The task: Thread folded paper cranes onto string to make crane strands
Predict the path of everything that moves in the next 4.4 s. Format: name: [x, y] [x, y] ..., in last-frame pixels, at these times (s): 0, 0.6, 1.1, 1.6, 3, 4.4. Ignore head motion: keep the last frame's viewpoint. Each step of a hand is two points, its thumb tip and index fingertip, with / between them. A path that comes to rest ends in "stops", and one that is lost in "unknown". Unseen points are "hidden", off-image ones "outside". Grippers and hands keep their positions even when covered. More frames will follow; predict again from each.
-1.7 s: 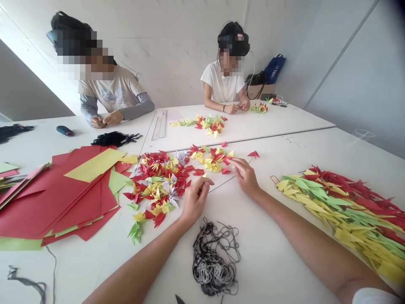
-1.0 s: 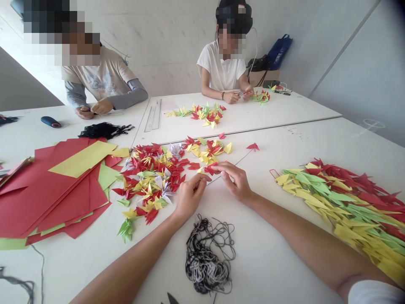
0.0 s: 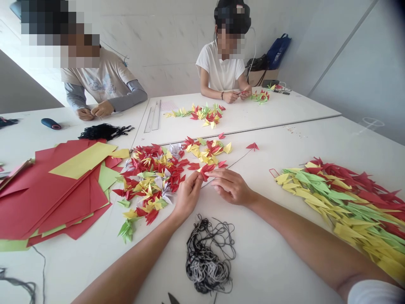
black string with needle and red cranes: [237, 161] [239, 160] [238, 160] [238, 160] [239, 180] [225, 179]
red paper crane: [206, 170] [211, 176] [210, 178] [210, 180] [231, 183] hidden
left hand: [202, 177]/[203, 184] [203, 179]/[207, 181] [207, 181]/[211, 178] [206, 180]/[208, 185] [187, 163]/[190, 159] [185, 157]/[188, 158]
right hand: [217, 187]/[208, 187] [218, 176]/[216, 173] [214, 180]/[213, 180] [217, 177]/[217, 180] [306, 95]/[299, 109] [220, 152]/[216, 157]

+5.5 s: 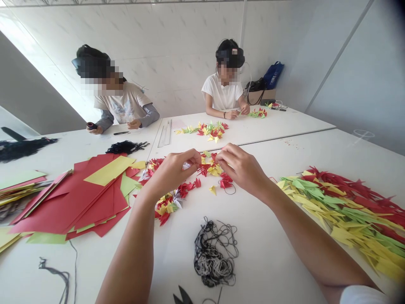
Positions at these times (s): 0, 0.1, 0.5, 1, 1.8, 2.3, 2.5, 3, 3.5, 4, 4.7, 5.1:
black string with needle and red cranes: [227, 182] [227, 183] [227, 183] [227, 182] [224, 185] [225, 179] [221, 177] [221, 172] [213, 181] [213, 189] stops
red paper crane: [200, 160] [201, 161] [206, 160] [209, 161] [211, 164] [217, 159] [219, 162] [232, 166] hidden hidden hidden hidden
left hand: [197, 165]/[200, 166] [199, 164]/[200, 166] [198, 157]/[199, 153] [200, 158]/[204, 158] [202, 162]/[203, 165] [182, 146]/[183, 149] [160, 132]/[160, 140] [143, 125]/[143, 132] [192, 147]/[194, 153] [196, 156]/[199, 160] [192, 158]/[199, 159] [193, 158]/[194, 160]
right hand: [220, 160]/[218, 164] [219, 161]/[216, 166] [217, 163]/[216, 167] [217, 163]/[216, 164] [216, 169]/[210, 162] [220, 161]/[218, 160] [221, 166]/[216, 166] [231, 169]/[231, 173] [221, 183]/[227, 191] [222, 178]/[215, 183] [202, 167]/[196, 166] [201, 165]/[199, 166]

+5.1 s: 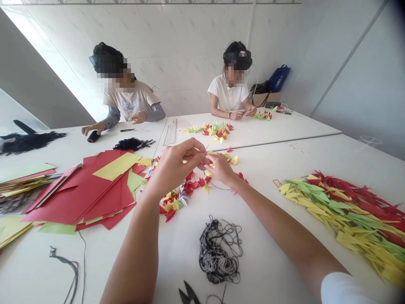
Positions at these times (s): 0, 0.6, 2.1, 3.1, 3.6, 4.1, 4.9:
black string with needle and red cranes: [225, 187] [238, 187] [236, 188] [231, 189] [234, 188] [234, 189] [239, 179]
red paper crane: [207, 160] [223, 152] [222, 151] [219, 150] [220, 151] [216, 155] [213, 156]
left hand: [204, 156]/[204, 158] [207, 165]/[212, 167] [205, 162]/[210, 165] [206, 159]/[210, 161] [207, 157]/[209, 161] [206, 157]/[211, 151] [216, 160]/[215, 160]
right hand: [208, 164]/[205, 164] [226, 146]/[224, 146] [223, 147]/[223, 148] [222, 152]/[219, 152] [233, 148]/[226, 150] [224, 152]/[219, 155] [241, 138]/[242, 142]

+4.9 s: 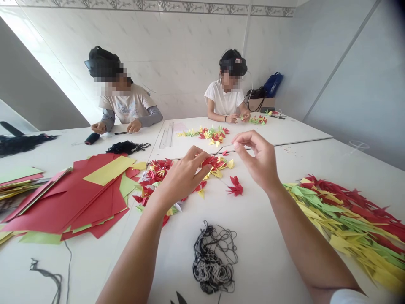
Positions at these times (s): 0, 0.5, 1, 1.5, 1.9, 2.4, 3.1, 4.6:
black string with needle and red cranes: [233, 184] [222, 173] [223, 168] [273, 176] [242, 181] [242, 180] [227, 186] [228, 183]
red paper crane: [208, 161] [210, 174] hidden hidden hidden hidden hidden hidden
red paper crane: hidden hidden hidden hidden [197, 157] [200, 149] [204, 158] [215, 157]
left hand: [210, 165]/[210, 165] [209, 173]/[212, 176] [208, 170]/[216, 166] [190, 164]/[196, 160] [194, 159]/[197, 154] [196, 147]/[199, 149] [198, 153]/[202, 145] [210, 164]/[213, 153]
right hand: [235, 143]/[236, 148] [269, 123]/[265, 129] [296, 117]/[291, 118] [263, 133]/[258, 133] [235, 156]/[237, 160] [234, 159]/[235, 161] [218, 173]/[222, 178] [220, 166]/[220, 169]

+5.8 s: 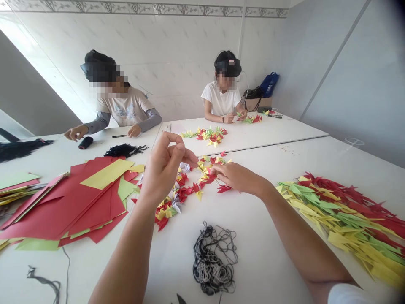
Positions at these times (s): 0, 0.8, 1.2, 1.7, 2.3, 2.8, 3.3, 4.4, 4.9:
black string with needle and red cranes: [218, 183] [214, 192] [214, 191] [215, 191] stops
red paper crane: [214, 172] [206, 198] [203, 196] [204, 195] [203, 195] [204, 196] [205, 197] stops
red paper crane: hidden hidden hidden hidden [216, 161] [215, 161] [213, 153] stops
left hand: [186, 144]/[183, 150] [191, 166]/[196, 167] [194, 168]/[198, 171] [197, 169]/[200, 173] [198, 170]/[201, 175] [198, 169]/[201, 174] [199, 166]/[200, 168] stops
right hand: [220, 175]/[215, 179] [224, 172]/[217, 165] [224, 167]/[217, 162] [223, 167]/[217, 164] [223, 170]/[217, 166] [222, 166]/[215, 162] [216, 153]/[216, 153] [216, 153]/[216, 153] [218, 151]/[218, 150]

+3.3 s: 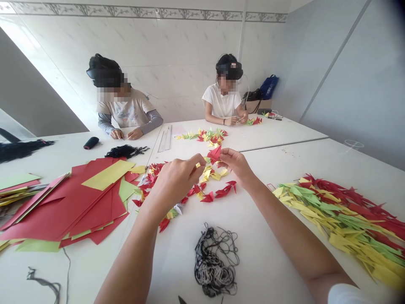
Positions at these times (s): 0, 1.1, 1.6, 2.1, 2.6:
left hand: [201, 168]/[202, 169] [201, 167]/[203, 168] [199, 167]/[203, 168] [199, 165]/[202, 168] [198, 164]/[203, 153]

